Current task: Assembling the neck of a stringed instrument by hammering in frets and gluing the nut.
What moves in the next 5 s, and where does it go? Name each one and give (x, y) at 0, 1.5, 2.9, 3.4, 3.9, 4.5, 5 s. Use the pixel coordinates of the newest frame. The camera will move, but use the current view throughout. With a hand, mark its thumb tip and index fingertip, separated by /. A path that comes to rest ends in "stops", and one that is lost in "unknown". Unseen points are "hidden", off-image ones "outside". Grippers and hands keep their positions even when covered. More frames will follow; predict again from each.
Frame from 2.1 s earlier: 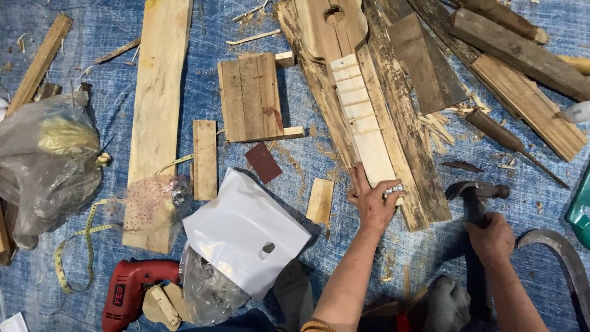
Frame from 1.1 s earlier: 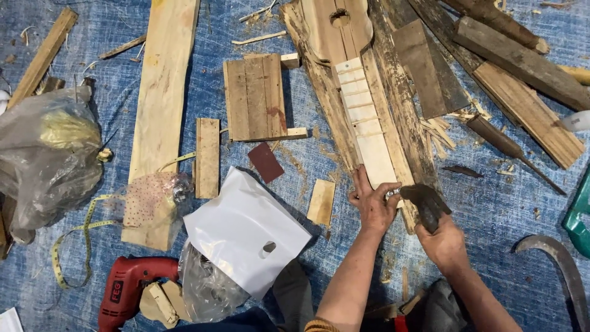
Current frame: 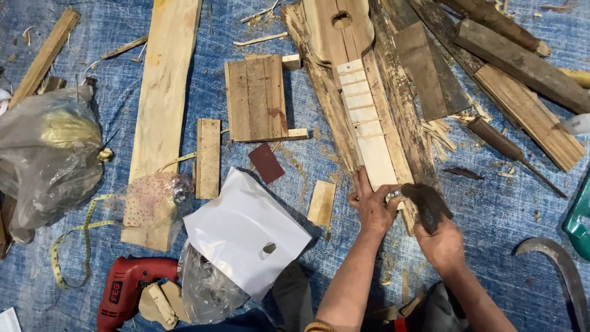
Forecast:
claw hammer with dark handle: (431, 218) (473, 229) stops
left hand: (406, 194)/(399, 188) (403, 194)/(397, 183) (389, 204)/(368, 186) (386, 204)/(379, 181) (388, 204)/(383, 175) (392, 202)/(387, 174) (387, 206)/(385, 179)
right hand: (421, 228)/(424, 226) (398, 217)/(411, 207) (402, 208)/(404, 201) (401, 207)/(406, 201) (400, 207)/(404, 201) (414, 197)/(412, 186) (398, 207)/(400, 198)

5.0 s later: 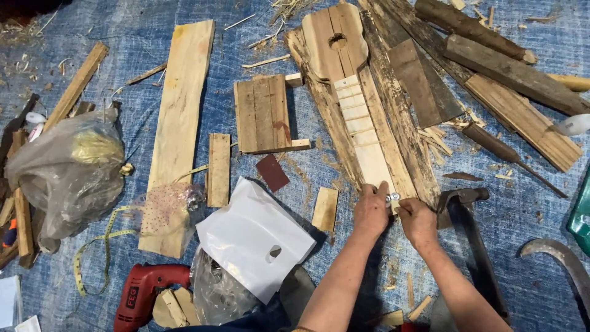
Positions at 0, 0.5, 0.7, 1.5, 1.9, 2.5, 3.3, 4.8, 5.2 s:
claw hammer with dark handle: (471, 232) (471, 232) (471, 232) (471, 232) (469, 222) (447, 216) (427, 216) (430, 221) (430, 220)
left hand: (387, 209)/(385, 183) (396, 205)/(393, 191) stops
right hand: (399, 211)/(400, 203) (398, 209)/(400, 204) (398, 211)/(400, 205) (404, 210)/(406, 202) (466, 232)/(474, 222) (423, 211)/(424, 195) (420, 223)/(431, 219) (425, 220)/(431, 219) (430, 217)/(430, 214)

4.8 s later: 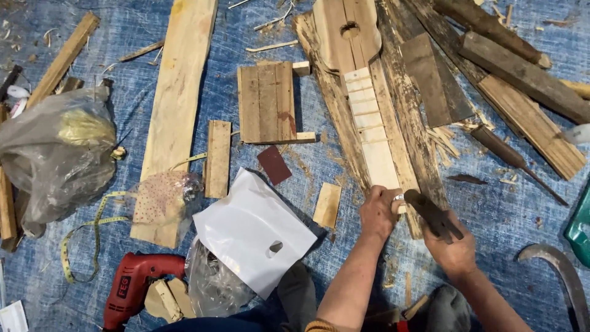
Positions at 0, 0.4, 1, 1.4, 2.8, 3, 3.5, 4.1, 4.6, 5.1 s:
claw hammer with dark handle: (437, 223) (435, 221) (430, 217) (428, 216) (448, 220) (482, 226) (509, 277) stops
small silver metal tuning peg: hidden hidden hidden hidden hidden hidden (375, 242) (378, 247) (383, 254) (385, 244)
left hand: (403, 201)/(399, 192) (399, 201)/(397, 191) (397, 201)/(397, 192) (398, 200)/(396, 192) (394, 204)/(391, 195) (383, 203)/(380, 193) (367, 241)/(370, 242) (373, 244)/(372, 246) (392, 263)/(382, 249) (385, 247)/(385, 242)
right hand: (428, 220)/(435, 220) (433, 218)/(433, 215) (435, 219)/(441, 213) (414, 220)/(432, 224) (436, 218)/(452, 223) (471, 228)/(491, 229) (452, 261)/(455, 252) outside outside outside

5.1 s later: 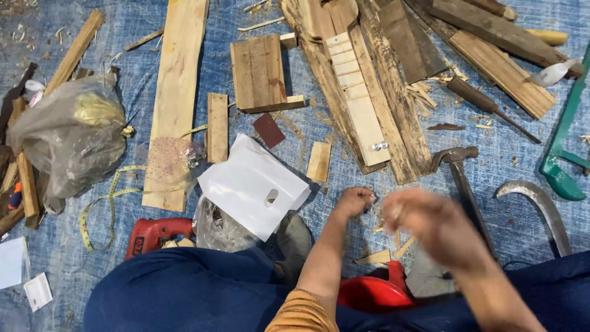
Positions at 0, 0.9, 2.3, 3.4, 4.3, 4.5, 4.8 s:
small silver metal tuning peg: (373, 197) (373, 184) (356, 161) (364, 157) stops
left hand: (373, 200)/(373, 196) (371, 181)/(374, 182) (361, 166)/(356, 158) (365, 159)/(363, 153) stops
right hand: (395, 224)/(385, 227) (389, 191)/(385, 185) (388, 194)/(387, 186) (381, 198)/(380, 193) (391, 160)/(391, 157) (384, 156)/(384, 152) (372, 156)/(368, 153)

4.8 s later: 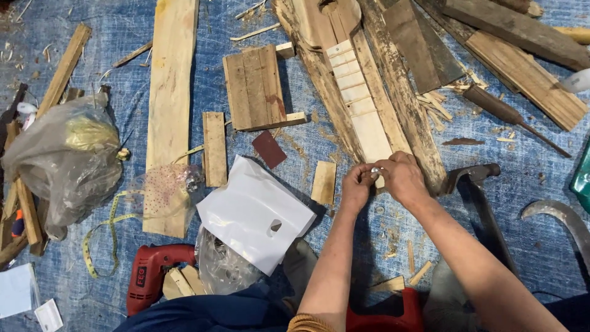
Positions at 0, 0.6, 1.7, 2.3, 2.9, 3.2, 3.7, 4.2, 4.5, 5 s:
claw hammer with dark handle: (483, 210) (483, 210) (483, 210) (483, 210) (483, 210) (483, 210) (483, 210) (483, 210) (478, 196) (486, 195)
right hand: (382, 171)/(377, 168) (382, 170)/(377, 169) (463, 188)/(465, 183) (466, 190)/(463, 186) (465, 191)/(462, 187) (466, 191)/(462, 186) (468, 192)/(462, 190) (468, 192)/(466, 187) (473, 199)/(488, 191) (480, 208)/(490, 203)

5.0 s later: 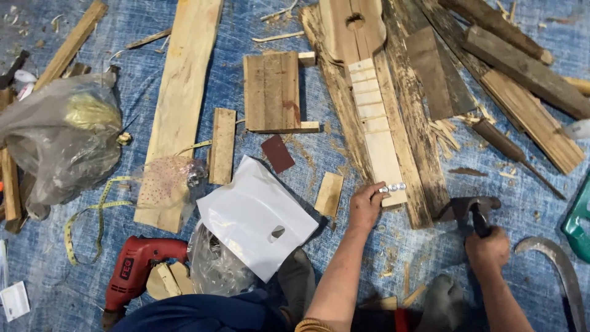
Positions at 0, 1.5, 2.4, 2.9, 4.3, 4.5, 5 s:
claw hammer with dark handle: (481, 224) (411, 204) stops
right hand: (476, 236)/(486, 232) (405, 208)/(418, 212) (405, 208)/(422, 208) (408, 203)/(419, 214) (403, 207)/(415, 214) (404, 207)/(416, 215) (404, 209)/(406, 204)

